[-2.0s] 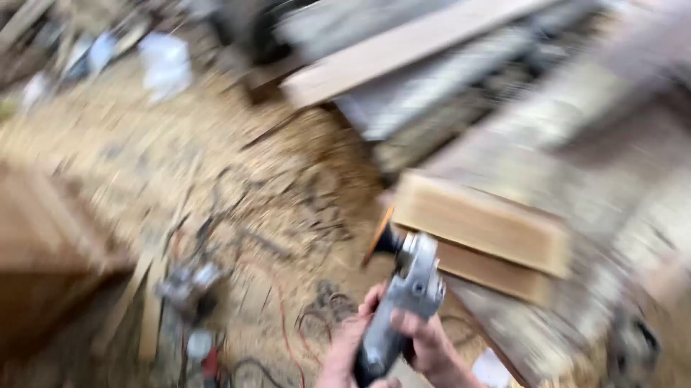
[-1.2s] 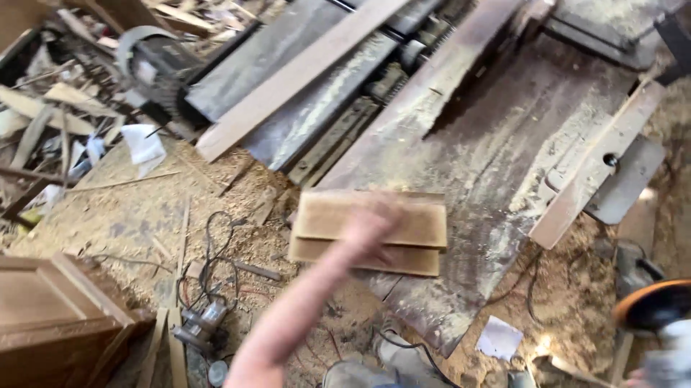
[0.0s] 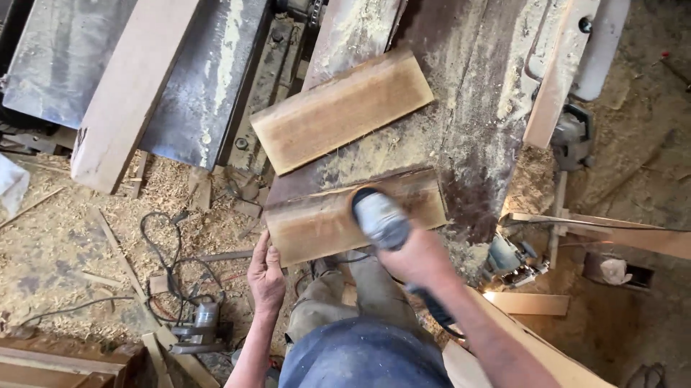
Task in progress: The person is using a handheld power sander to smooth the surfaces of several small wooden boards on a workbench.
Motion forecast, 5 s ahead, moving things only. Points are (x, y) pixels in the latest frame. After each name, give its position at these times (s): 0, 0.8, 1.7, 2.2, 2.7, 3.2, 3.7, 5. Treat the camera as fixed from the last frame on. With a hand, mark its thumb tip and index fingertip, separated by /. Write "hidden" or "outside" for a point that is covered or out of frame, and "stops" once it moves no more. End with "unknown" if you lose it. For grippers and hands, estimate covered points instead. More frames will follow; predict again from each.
gray power sander with orange disc: (391, 232) (351, 250) (486, 219) (491, 204) (446, 223) (348, 278) (472, 204) (413, 214)
short wooden board with rippled grain: (354, 217) (358, 215) (388, 203) (388, 205) (389, 203) (389, 201) (383, 206) (390, 204)
left hand: (266, 249)/(260, 231) (274, 250)/(269, 234) (308, 214)/(307, 198) (309, 216)/(309, 199) (302, 214)/(309, 200) stops
right hand: (376, 258)/(390, 249) (346, 279)/(372, 258) (467, 237)/(478, 230) (472, 220)/(482, 210) (429, 245)/(441, 235) (347, 302)/(367, 274) (444, 225)/(461, 214) (390, 241)/(416, 224)

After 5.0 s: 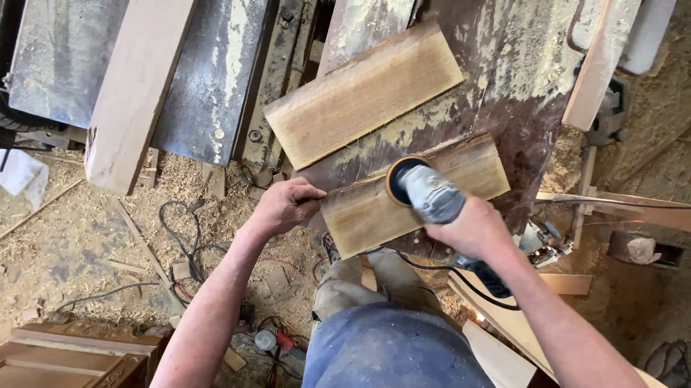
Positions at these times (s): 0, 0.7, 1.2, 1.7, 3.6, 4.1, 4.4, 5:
gray power sander with orange disc: (441, 207) (518, 181) (476, 188) (428, 208) (479, 249) (443, 263) (398, 219) (504, 167)
short wooden board with rippled grain: (415, 195) (408, 196) (411, 196) (415, 195) (417, 197) (397, 201) (388, 200) (394, 204)
left hand: (319, 206)/(325, 197) (320, 205)/(324, 197) (318, 207)/(323, 198) (319, 205)/(324, 197) (337, 240)/(355, 220) (339, 268)/(336, 260) (340, 264)/(345, 261) (347, 265)/(351, 271)
right hand: (416, 237)/(443, 216) (498, 202)/(508, 187) (455, 217)/(477, 199) (412, 239)/(437, 218) (472, 278)/(487, 266) (433, 298)/(447, 268) (399, 253)/(407, 233) (483, 192)/(492, 184)

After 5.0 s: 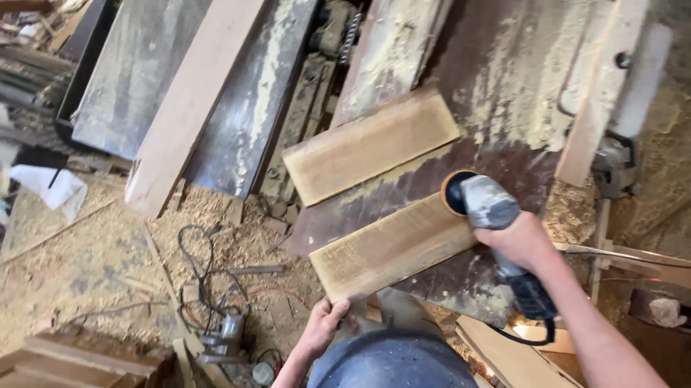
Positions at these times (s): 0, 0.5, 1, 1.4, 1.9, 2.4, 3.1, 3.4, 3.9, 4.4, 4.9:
gray power sander with orange disc: (497, 218) (382, 261) (373, 261) (442, 240) (511, 237) (489, 261) (420, 280) (422, 258) (493, 228) (375, 264) (357, 276)
left hand: (348, 300)/(352, 306) (352, 299)/(357, 294) (351, 299)/(356, 293) (352, 301)/(357, 301) (352, 301)/(351, 305) (354, 300)/(353, 311) (356, 300)/(352, 307) (357, 301)/(353, 310) (355, 303)/(356, 300) stops
right hand: (477, 239)/(487, 233) (374, 288)/(390, 269) (370, 292)/(385, 270) (429, 267)/(440, 251) (491, 257)/(501, 249) (463, 285)/(482, 272) (402, 315)/(424, 293) (407, 293)/(429, 272) (474, 248)/(485, 241) (363, 296)/(386, 272) (346, 304)/(371, 276)

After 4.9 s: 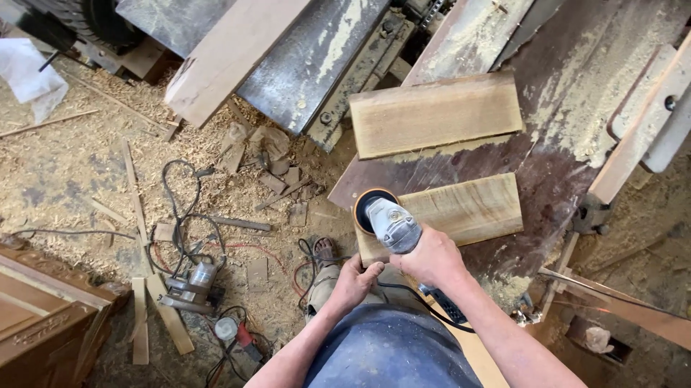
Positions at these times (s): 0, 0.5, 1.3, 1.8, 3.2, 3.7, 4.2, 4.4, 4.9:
gray power sander with orange disc: (401, 235) (524, 221) (437, 266) (359, 274) (522, 217) (463, 225) (391, 242) (407, 248) (534, 238)
left hand: (382, 264)/(376, 268) (357, 248)/(348, 247) (346, 208)/(347, 207) (342, 209)/(349, 207) (372, 269)/(367, 286) (375, 274)/(366, 295) (378, 270)/(365, 286) (374, 270)/(361, 288) (372, 269)/(369, 277)
right hand: (389, 258)/(410, 239) (497, 236)/(512, 232) (418, 287)/(441, 277) (349, 294)/(374, 284) (499, 228)/(507, 225) (439, 241)/(460, 236) (371, 263)/(400, 250) (389, 269)/(414, 258) (509, 253)/(517, 249)

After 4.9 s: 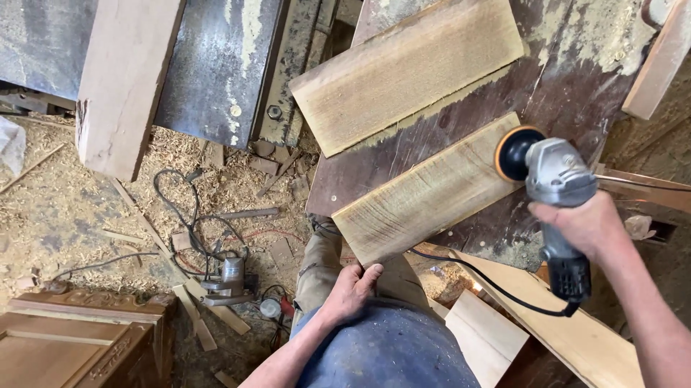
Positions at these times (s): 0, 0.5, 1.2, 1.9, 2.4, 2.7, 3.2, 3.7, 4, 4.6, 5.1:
gray power sander with orange disc: (559, 192) (400, 277) (650, 272) (546, 169) (582, 212) (567, 242) (558, 264) (446, 238) (576, 229) (579, 225) (478, 231)
short wooden board with dark edge: (407, 73) (407, 73) (407, 73) (407, 73) (407, 73) (407, 73) (466, 168) (461, 193) stops
short wooden board with rippled grain: (434, 189) (434, 182) (420, 177) (411, 178) (206, 56) outside stops
left hand: (379, 265)/(379, 270) (311, 214)/(323, 198) (344, 221)/(322, 247) (362, 238)/(362, 228) (199, 191)/(189, 157) (252, 149)/(227, 144) (420, 182)/(424, 156) (403, 160)/(405, 157) (405, 162)/(407, 161) (408, 159)/(406, 159) (398, 165)/(398, 161)
right hand: (530, 216)/(540, 207) (405, 307)/(422, 265) (604, 276)/(616, 274) (525, 201)/(535, 189) (556, 231)/(565, 233) (540, 260)/(551, 261) (528, 287)/(538, 291) (441, 270)/(460, 253) (538, 246)/(554, 244) (550, 240)/(556, 241) (450, 258)/(473, 248)

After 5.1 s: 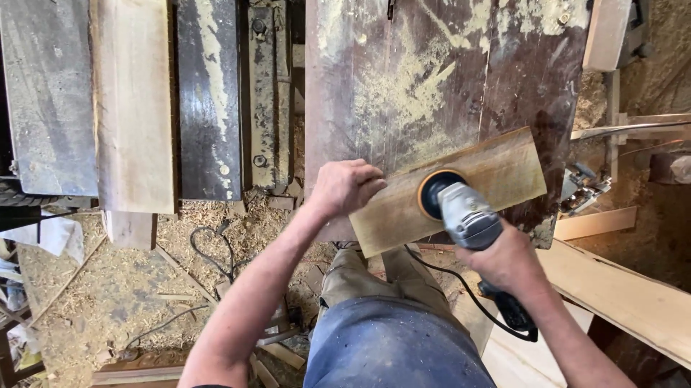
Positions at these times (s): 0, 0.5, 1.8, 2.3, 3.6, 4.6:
gray power sander with orange disc: (475, 224) (395, 262) (552, 208) (533, 211) (484, 225) (456, 239)
right hand: (452, 256)/(476, 241) (395, 293)/(416, 265) (528, 224)/(539, 222) (502, 231)/(524, 229) (466, 253)/(488, 239) (442, 267)/(465, 247)

